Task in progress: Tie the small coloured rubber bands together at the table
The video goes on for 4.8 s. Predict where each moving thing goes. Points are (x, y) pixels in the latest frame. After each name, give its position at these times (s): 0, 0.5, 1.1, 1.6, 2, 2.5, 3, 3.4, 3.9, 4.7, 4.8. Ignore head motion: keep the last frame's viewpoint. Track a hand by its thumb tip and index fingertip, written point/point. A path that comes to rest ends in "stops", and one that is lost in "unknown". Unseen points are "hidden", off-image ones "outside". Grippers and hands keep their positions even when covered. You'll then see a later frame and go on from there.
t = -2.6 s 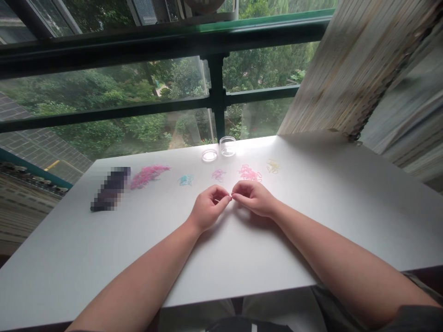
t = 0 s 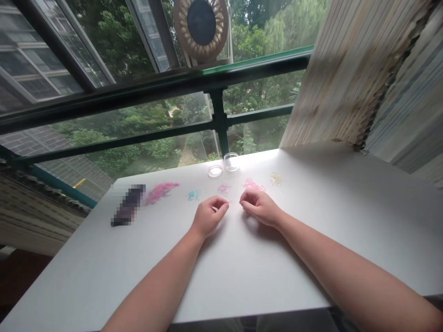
small pinkish-purple rubber band: (228, 204) (219, 185) (219, 182) (220, 185) hidden hidden hidden hidden hidden hidden hidden
left hand: (228, 206)/(228, 207) (219, 187)/(220, 188) (217, 186)/(220, 184) (217, 183)/(222, 182) (219, 187)/(222, 179) (220, 187)/(219, 182) (218, 188)/(220, 182) (218, 188)/(219, 183) (219, 188)/(220, 183) (207, 183)/(213, 175) (205, 183)/(210, 176)

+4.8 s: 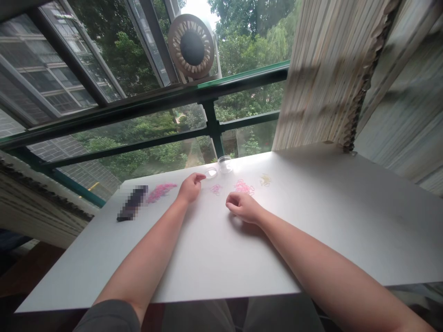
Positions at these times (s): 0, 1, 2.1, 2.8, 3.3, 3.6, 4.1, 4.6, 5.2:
left hand: (199, 184)/(205, 178) (177, 195)/(181, 189) (219, 194)/(214, 187) (208, 196)/(211, 183) (158, 204)/(158, 199) (166, 201)/(167, 196) (167, 200)/(170, 196) (166, 201)/(165, 196) (166, 200)/(169, 198)

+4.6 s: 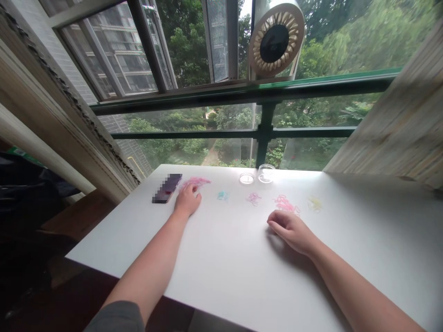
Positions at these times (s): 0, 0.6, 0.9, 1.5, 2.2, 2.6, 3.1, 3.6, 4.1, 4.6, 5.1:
small blue rubber band: hidden hidden hidden hidden hidden (218, 190) (256, 215) (257, 219) stops
left hand: (198, 194)/(198, 188) (198, 192)/(200, 191) (196, 193)/(197, 189) (201, 188)/(203, 185) (195, 183)/(197, 183) (216, 192)/(218, 193) (256, 216)/(255, 217) (257, 221)/(253, 220) (256, 221)/(255, 218) (254, 222)/(253, 222) (257, 222)/(255, 223)
right hand: (271, 223)/(271, 227) (270, 223)/(270, 227) (270, 224)/(271, 227) (271, 223)/(271, 226) (271, 222)/(271, 226) (268, 221)/(269, 226) (257, 217)/(258, 218) (260, 221)/(259, 223) stops

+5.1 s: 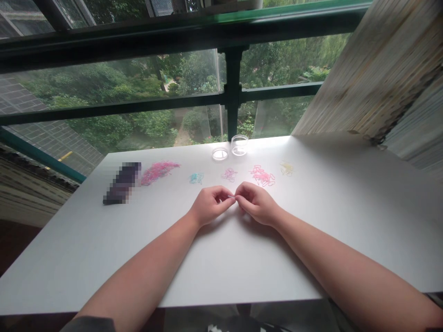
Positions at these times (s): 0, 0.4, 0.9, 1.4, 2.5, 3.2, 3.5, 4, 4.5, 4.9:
small blue rubber band: (235, 197) (234, 200) (233, 199) (234, 201) (234, 197) (233, 197) (230, 196) (193, 176) stops
left hand: (235, 200)/(233, 201) (234, 202)/(230, 203) (233, 203)/(230, 202) (234, 203)/(230, 204) (232, 199)/(232, 201) (230, 198)/(229, 199) (228, 198)/(228, 199) (191, 176)/(192, 176) stops

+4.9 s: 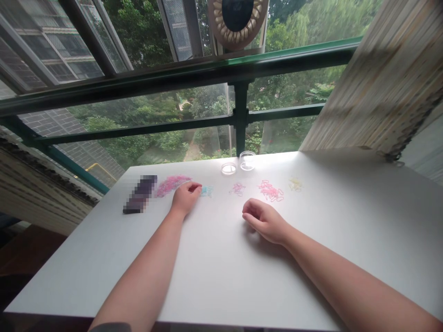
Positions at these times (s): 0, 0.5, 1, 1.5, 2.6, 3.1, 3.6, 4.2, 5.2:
left hand: (201, 189)/(202, 188) (177, 182)/(180, 179) (132, 181)/(142, 184) (157, 180)/(156, 178) (208, 199)/(203, 184) (206, 196)/(201, 181) (195, 194)/(196, 181) (198, 191)/(199, 186) (229, 193)/(230, 194)
right hand: (245, 216)/(247, 218) (245, 216)/(247, 219) (245, 216)/(248, 221) (244, 220)/(257, 224) (243, 219)/(255, 224) stops

